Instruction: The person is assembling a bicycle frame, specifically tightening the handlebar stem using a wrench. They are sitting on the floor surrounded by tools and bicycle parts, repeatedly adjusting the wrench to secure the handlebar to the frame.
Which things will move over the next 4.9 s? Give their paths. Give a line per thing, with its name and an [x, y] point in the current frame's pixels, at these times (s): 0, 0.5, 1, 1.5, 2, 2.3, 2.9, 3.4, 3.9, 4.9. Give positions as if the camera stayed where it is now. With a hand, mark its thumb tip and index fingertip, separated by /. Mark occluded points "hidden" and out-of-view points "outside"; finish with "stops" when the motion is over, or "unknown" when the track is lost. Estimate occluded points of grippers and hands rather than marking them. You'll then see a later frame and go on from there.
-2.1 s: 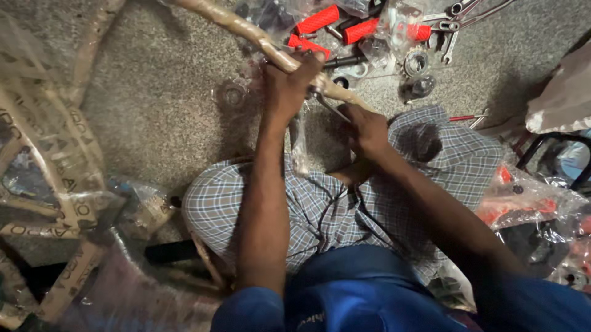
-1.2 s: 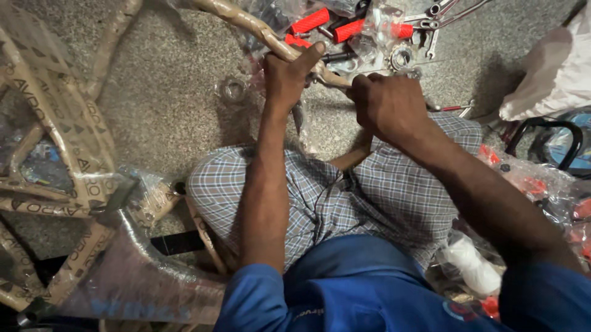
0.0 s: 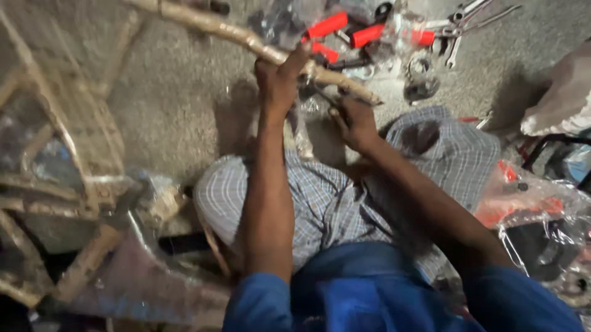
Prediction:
tan wrapped handlebar with stem: [303, 66] [312, 72] [315, 71] [311, 74] [304, 69] [307, 80] [313, 80] [305, 77] [312, 83] [307, 81]
silver offset ring wrench: [331, 101] [350, 94] [343, 94] [345, 98] [334, 97] [334, 119] [364, 113] [361, 112] [365, 114] [346, 120]
left hand: [306, 48]/[304, 61] [319, 50]/[307, 71] [322, 52]/[313, 74] [318, 53]/[314, 63] [307, 50]/[305, 61] [312, 59]/[309, 62] [323, 60]/[308, 76] [327, 58]/[322, 63] [321, 63]/[314, 75] [313, 63]/[313, 64]
right hand: [332, 111]/[337, 107] [355, 105]/[366, 96] [351, 98]/[360, 96] [358, 114]/[356, 100] [334, 103]/[335, 92] [340, 135]/[344, 121] [382, 119]/[389, 117] [381, 129]/[378, 122] [384, 123]/[391, 122] [352, 135]/[352, 122]

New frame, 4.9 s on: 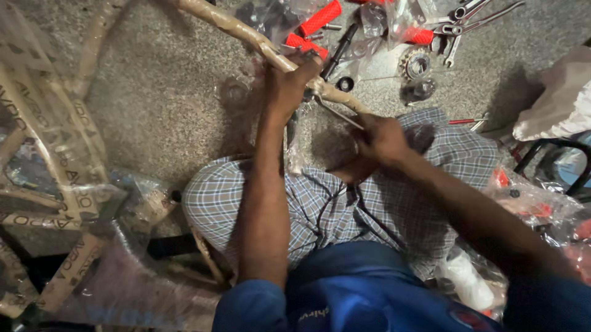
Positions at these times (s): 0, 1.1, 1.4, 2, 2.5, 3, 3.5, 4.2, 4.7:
tan wrapped handlebar with stem: [309, 81] [313, 86] [316, 85] [303, 86] [311, 85] [286, 69] [284, 83] [302, 75] [299, 72]
silver offset ring wrench: [349, 120] [344, 137] [344, 122] [336, 135] [354, 192] stops
left hand: [317, 63]/[317, 63] [325, 66]/[313, 72] [322, 65]/[309, 75] [307, 60]/[306, 59] [321, 66]/[318, 69] [281, 47]/[293, 57] [273, 58]/[290, 53] [302, 54]/[315, 49] [279, 59]/[303, 51]
right hand: [355, 136]/[355, 122] [349, 134]/[350, 117] [352, 127]/[349, 119] [325, 126]/[323, 115] [317, 170]/[326, 147] [357, 113]/[352, 114] [354, 125]/[356, 125] [343, 124]/[341, 127] [369, 90]/[374, 94]

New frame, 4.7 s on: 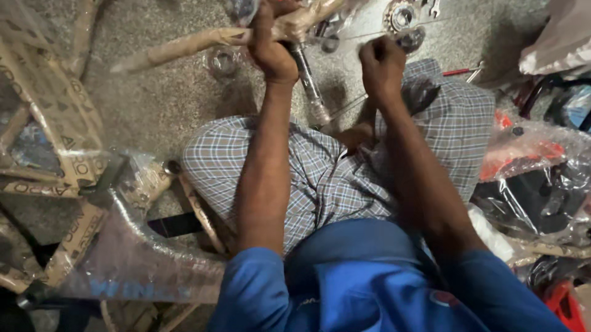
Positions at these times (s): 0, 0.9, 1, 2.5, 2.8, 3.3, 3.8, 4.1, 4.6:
tan wrapped handlebar with stem: [282, 30] [276, 32] [279, 33] [286, 27] [279, 32] [270, 32] [281, 29] [292, 30] [293, 45]
left hand: [260, 16]/[284, 8] [246, 16]/[275, 6] [239, 20]/[274, 12] [276, 11]/outside [256, 16]/[286, 6] [226, 16]/[263, 8] [258, 12]/outside [254, 17]/outside [253, 10]/[316, 2]
right hand: [357, 50]/[363, 55] [329, 63]/[322, 56] [318, 60]/[318, 64] [327, 63]/[322, 51] [337, 75]/[331, 53] [320, 95]/[318, 81] [314, 90]/[320, 65] [320, 85]/[310, 87] [325, 57]/[321, 54]

